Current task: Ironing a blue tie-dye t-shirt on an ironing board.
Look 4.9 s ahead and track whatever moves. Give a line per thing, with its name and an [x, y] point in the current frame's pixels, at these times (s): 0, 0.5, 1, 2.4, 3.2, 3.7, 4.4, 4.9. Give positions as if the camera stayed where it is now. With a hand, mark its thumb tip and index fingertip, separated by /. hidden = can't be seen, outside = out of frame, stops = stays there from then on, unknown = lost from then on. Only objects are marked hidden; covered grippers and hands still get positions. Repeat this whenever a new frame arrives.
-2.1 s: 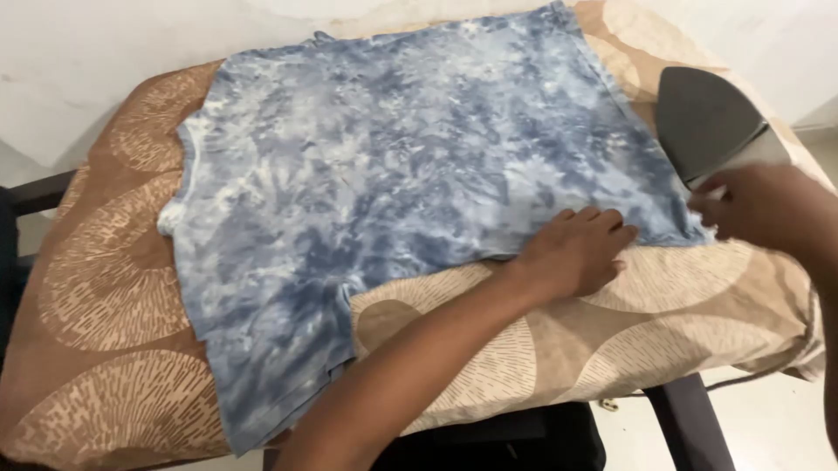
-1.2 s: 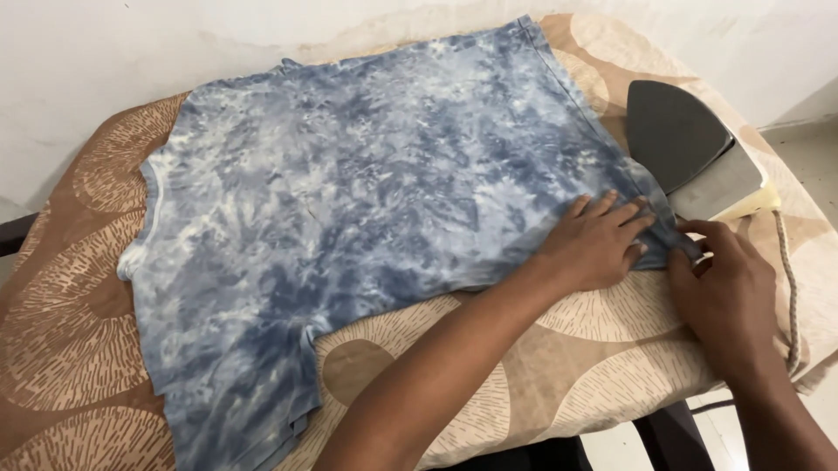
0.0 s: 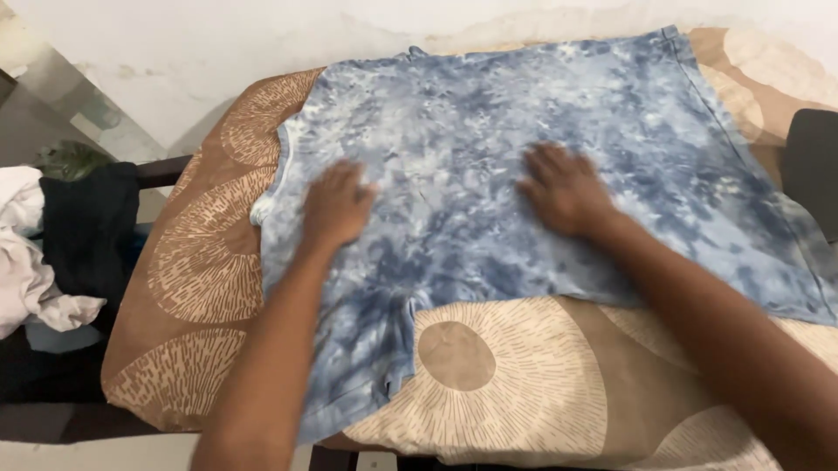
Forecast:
left hand: [373, 185]/[357, 163] [410, 142]/[406, 119] [314, 136]/[309, 117] [441, 91]/[442, 75] [419, 107]/[424, 80] [314, 152]/[308, 132] [382, 182]/[382, 160] [321, 191]/[315, 167]
right hand: [523, 181]/[530, 150] [526, 154]/[529, 137] [663, 98]/[681, 78] [513, 75]/[508, 60] [557, 62]/[571, 43] [671, 108]/[690, 84] [538, 169]/[541, 141] [672, 152]/[695, 142]

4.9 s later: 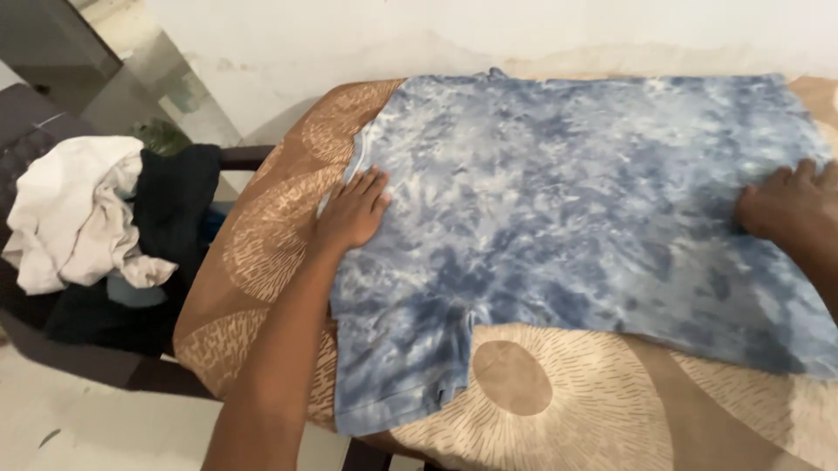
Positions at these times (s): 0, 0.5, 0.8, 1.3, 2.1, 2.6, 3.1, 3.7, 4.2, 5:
blue tie-dye t-shirt: [557, 212] [557, 212] [557, 212] [530, 210] [544, 217] [544, 217] [537, 213] [535, 207] [557, 212] [557, 212]
left hand: [386, 197]/[383, 174] [378, 197]/[384, 183] [371, 195]/[365, 179] [338, 196]/[322, 200] [354, 190]/[347, 187] [373, 213]/[371, 210] [352, 206]/[338, 194] [352, 200]/[340, 192] [351, 194]/[333, 174] [456, 193]/[433, 167]
right hand: [756, 200]/[785, 192] [375, 273]/[380, 229] [320, 398]/[307, 324] [330, 403]/[317, 378] [451, 397]/[463, 368] [475, 403]/[463, 377] [355, 247]/[361, 206] [314, 412]/[303, 359] [376, 308]/[367, 267] [758, 191]/[801, 175]

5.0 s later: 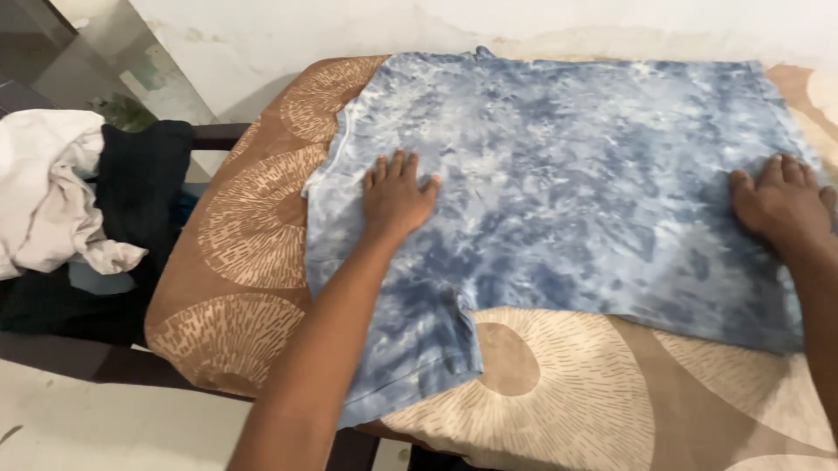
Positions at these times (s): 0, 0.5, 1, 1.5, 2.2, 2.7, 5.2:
left hand: [435, 177]/[411, 150] [451, 140]/[450, 119] [456, 107]/[454, 107] [413, 106]/[407, 91] [449, 171]/[447, 149] [508, 205]/[506, 171] [579, 306]/[599, 270]
right hand: [731, 173]/[771, 157] [544, 145]/[552, 122] [592, 135]/[592, 106] [723, 104]/[743, 87] [627, 176]/[636, 151] [535, 204]/[543, 177] unknown

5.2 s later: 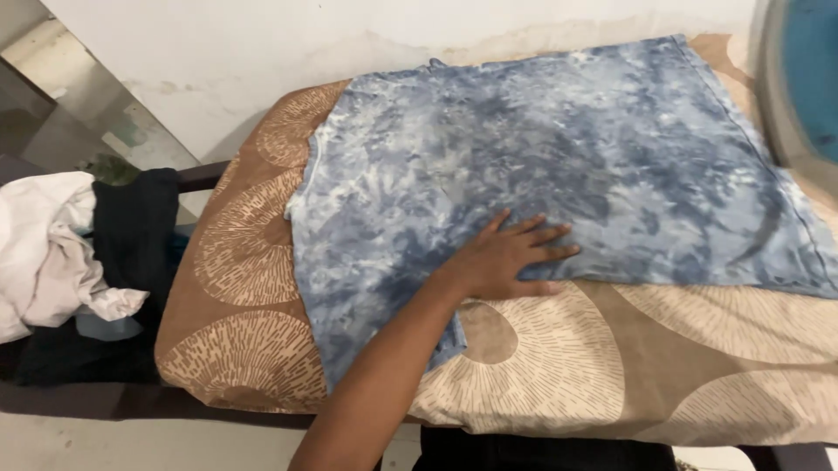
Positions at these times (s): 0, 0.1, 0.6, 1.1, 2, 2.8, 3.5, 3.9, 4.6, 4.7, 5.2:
blue and cream iron: hidden [749, 123] [467, 218] [647, 192] [686, 175] [624, 153] [792, 139] [499, 175] [698, 125] [754, 124] [775, 104]
left hand: [552, 274]/[568, 238] [509, 221]/[520, 201] [395, 174]/[392, 157] [458, 204]/[449, 178] [447, 181]/[431, 159] [436, 185]/[424, 163] [439, 182]/[426, 160] [426, 170]/[413, 152] [441, 184]/[422, 161] stops

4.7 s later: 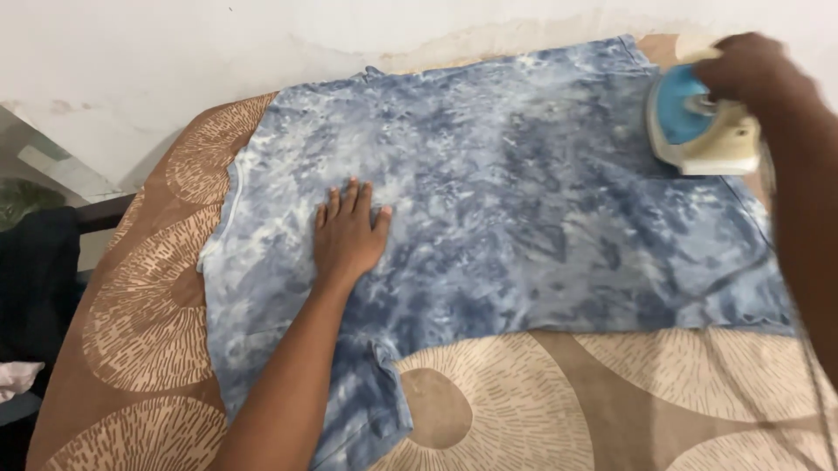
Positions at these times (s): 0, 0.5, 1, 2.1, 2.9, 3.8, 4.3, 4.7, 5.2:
blue and cream iron: [702, 120] [720, 101] [436, 270] [755, 190] [733, 150] [833, 272] [389, 260] [308, 199] [281, 179]
left hand: [387, 209]/[366, 182] [387, 206]/[366, 181] [364, 207]/[357, 178] [404, 229]/[383, 197] [403, 229]/[384, 198] [384, 226]/[370, 202] [277, 240]/[254, 216] [252, 230]/[236, 205] [258, 229]/[238, 205]
right hand: [693, 73]/[712, 52] [703, 61]/[731, 34] [409, 218]/[414, 178] [745, 145]/[759, 111] [727, 103]/[744, 73] [792, 224]/[814, 178] [351, 228]/[355, 190] [263, 169]/[268, 145] [243, 153]/[245, 144]

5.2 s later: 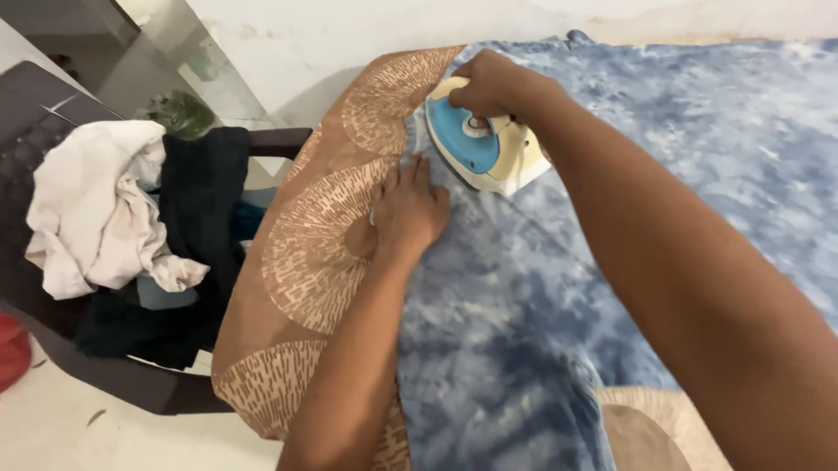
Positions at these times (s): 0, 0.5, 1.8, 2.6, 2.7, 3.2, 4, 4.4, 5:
blue and cream iron: [482, 140] [521, 225] [513, 215] [464, 149] [475, 164] [483, 195] [492, 228] [485, 222] [478, 258]
left hand: [439, 187]/[422, 156] [429, 168]/[424, 147] [409, 154]/[414, 129] [409, 151]/[416, 126] [410, 150]/[415, 127] [409, 149]/[413, 125] [401, 142]/[407, 125] [398, 166]/[401, 156] [379, 196]/[370, 203]
right hand: [457, 104]/[454, 94] [493, 179]/[490, 149] [479, 176]/[463, 152] [446, 108]/[449, 109] [452, 123]/[452, 111] [452, 145]/[454, 123] [457, 180]/[449, 157] [454, 179]/[453, 163] [445, 219]/[431, 190]

